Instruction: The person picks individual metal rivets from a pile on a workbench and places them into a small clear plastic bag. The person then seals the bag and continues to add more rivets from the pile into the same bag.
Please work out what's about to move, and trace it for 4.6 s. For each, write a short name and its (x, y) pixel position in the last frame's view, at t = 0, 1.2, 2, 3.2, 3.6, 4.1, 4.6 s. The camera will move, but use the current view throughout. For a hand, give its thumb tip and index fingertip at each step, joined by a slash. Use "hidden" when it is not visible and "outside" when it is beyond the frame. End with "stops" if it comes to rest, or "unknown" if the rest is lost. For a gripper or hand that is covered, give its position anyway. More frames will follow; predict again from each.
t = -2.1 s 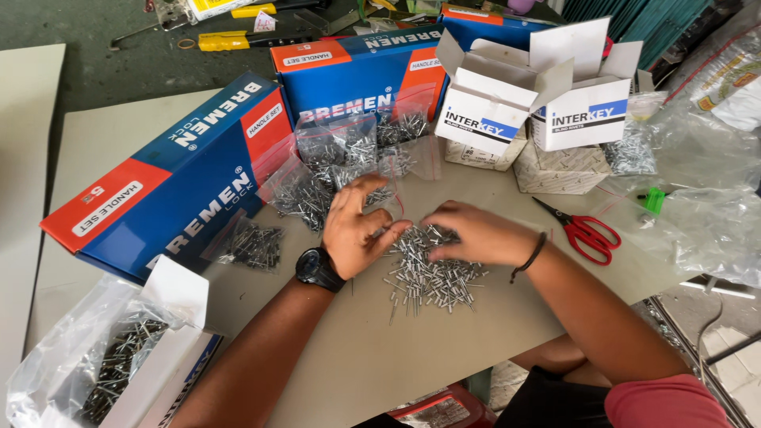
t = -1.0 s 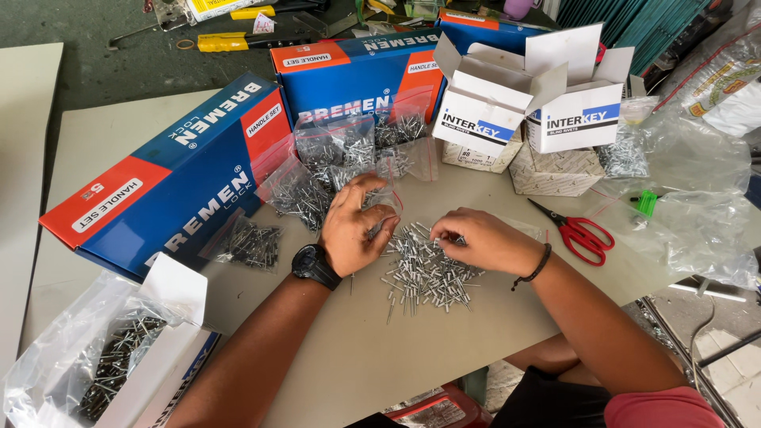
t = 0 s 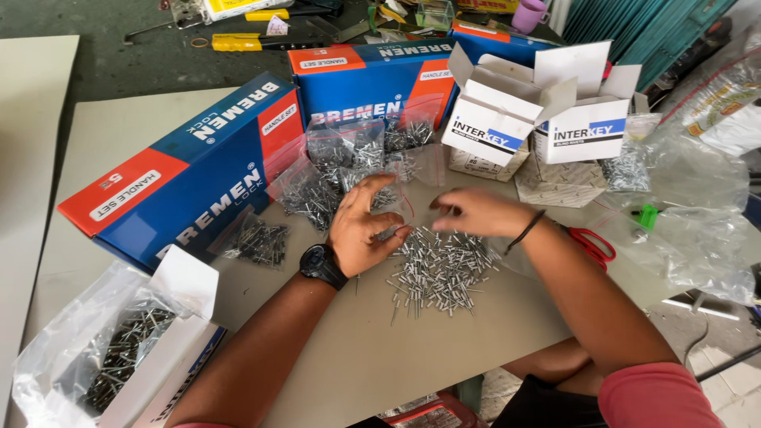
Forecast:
silver metal rivet: hidden hidden hidden (422, 245) (425, 192) hidden hidden
right hand: (430, 225)/(440, 211) (434, 216)/(431, 204) (441, 233)/(441, 230) (429, 247)/(426, 246) (424, 196)/(420, 189) (428, 264)/(425, 258) (438, 193)/(429, 182)

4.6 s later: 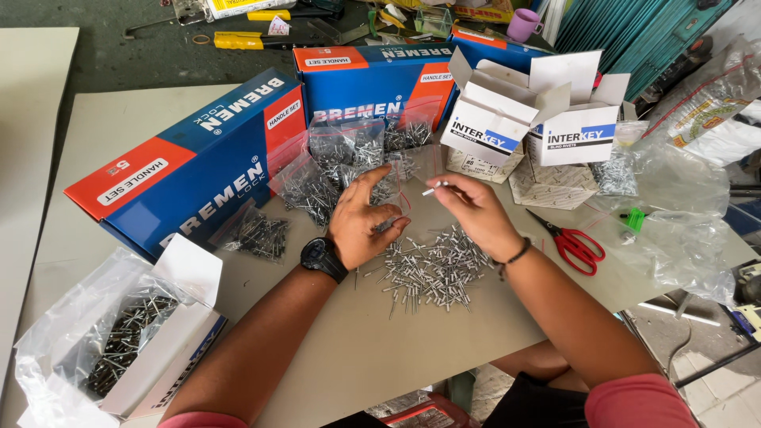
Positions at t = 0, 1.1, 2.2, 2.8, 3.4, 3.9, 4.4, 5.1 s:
right hand: (436, 190)/(427, 178) (439, 214)/(427, 214) (420, 248)/(417, 246) (428, 249)/(423, 250) (451, 227)/(450, 212) (460, 243)/(457, 245) (419, 195)/(411, 178) (464, 246)/(460, 249)

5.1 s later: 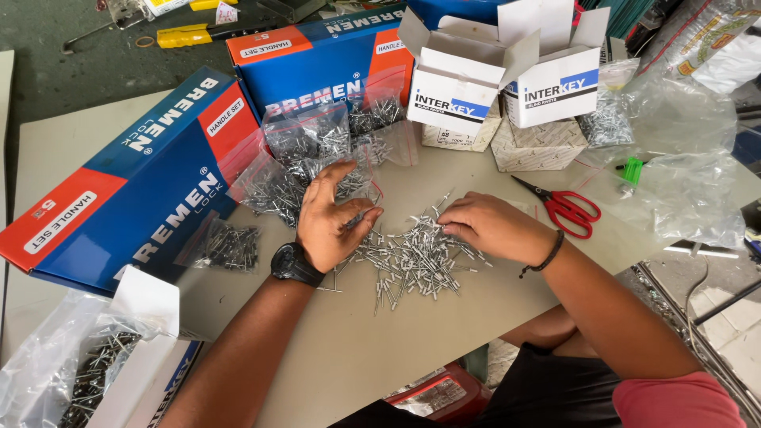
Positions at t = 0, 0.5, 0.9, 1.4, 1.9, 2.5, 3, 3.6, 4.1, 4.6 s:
small clear zip bag of rivets: (360, 189) (354, 188) (355, 187) (353, 188) (355, 194) (354, 194) (357, 193) (355, 194) (350, 196) (335, 185)
silver metal rivet: hidden hidden hidden (412, 233) (409, 201) hidden hidden hidden hidden hidden
left hand: (378, 205)/(370, 207) (378, 207)/(369, 208) (376, 206)/(367, 206) (368, 203)/(360, 206) (369, 208)/(358, 214) (371, 210)/(357, 216) (363, 216)/(358, 216) (362, 217)/(359, 215) (361, 217)/(358, 215) (328, 182)/(334, 182)
right hand: (442, 229)/(440, 231) (394, 180)/(386, 173) (415, 234)/(418, 204) (418, 230)/(417, 232) (414, 199)/(411, 198) (406, 203)/(405, 187) (412, 235)/(421, 234) (423, 222)/(420, 221) (367, 194)/(352, 183) (362, 185)/(352, 175)

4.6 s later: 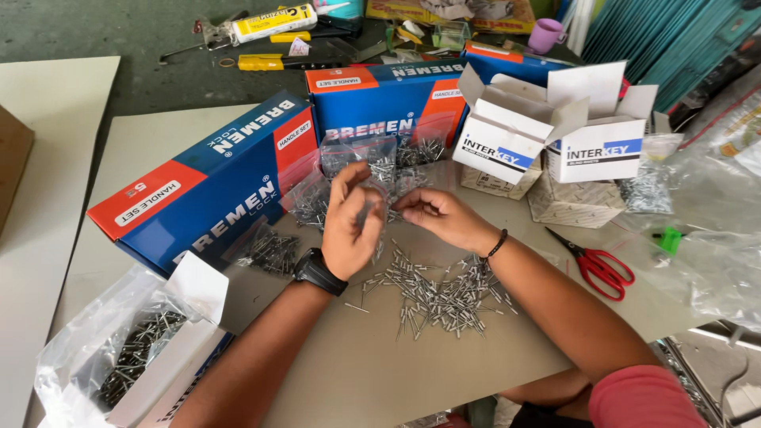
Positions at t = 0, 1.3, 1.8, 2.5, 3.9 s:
small clear zip bag of rivets: (380, 209) (385, 216) (384, 221) stops
left hand: (377, 206)/(382, 207) (385, 211)/(378, 205) (397, 215)/(391, 209) (395, 214)/(389, 208) (401, 220)/(396, 214)

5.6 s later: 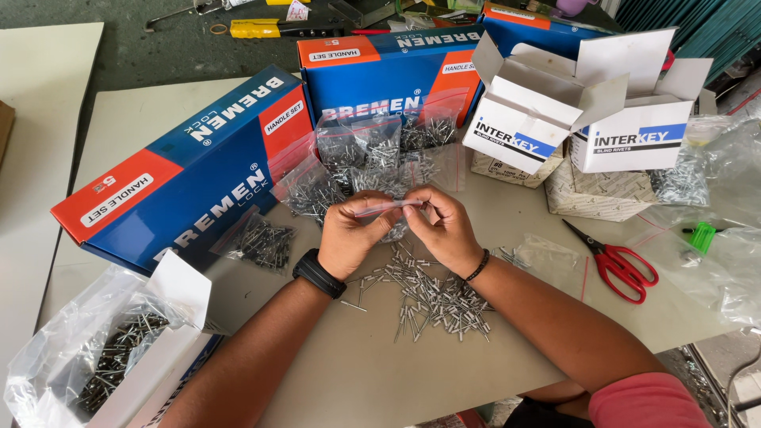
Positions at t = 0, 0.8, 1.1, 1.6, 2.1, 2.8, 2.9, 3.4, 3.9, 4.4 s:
left hand: (404, 214)/(400, 208) (400, 214)/(395, 206) (396, 211)/(393, 206) (387, 204)/(384, 201) (392, 209)/(388, 204) (401, 218)/(398, 210) (401, 216)/(398, 209) (402, 217)/(399, 211) (406, 218)/(401, 214) (388, 207)/(384, 203)

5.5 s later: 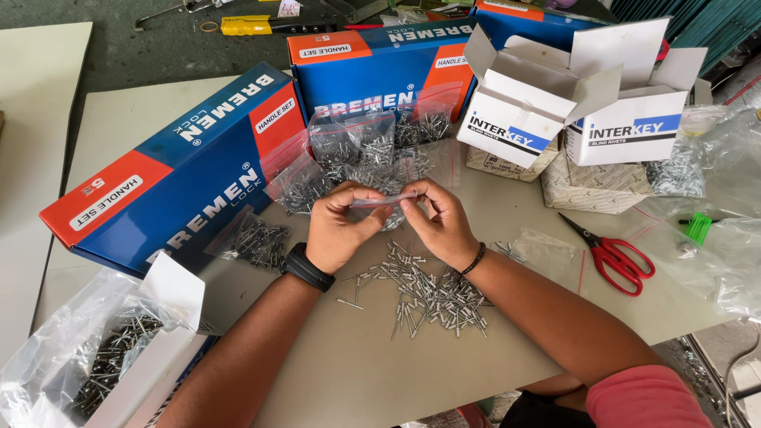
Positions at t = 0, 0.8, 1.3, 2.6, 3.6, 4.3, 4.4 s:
left hand: (392, 212)/(384, 200) (392, 213)/(389, 208) (396, 217)/(394, 215) (389, 207)/(384, 204) (394, 214)/(390, 207) stops

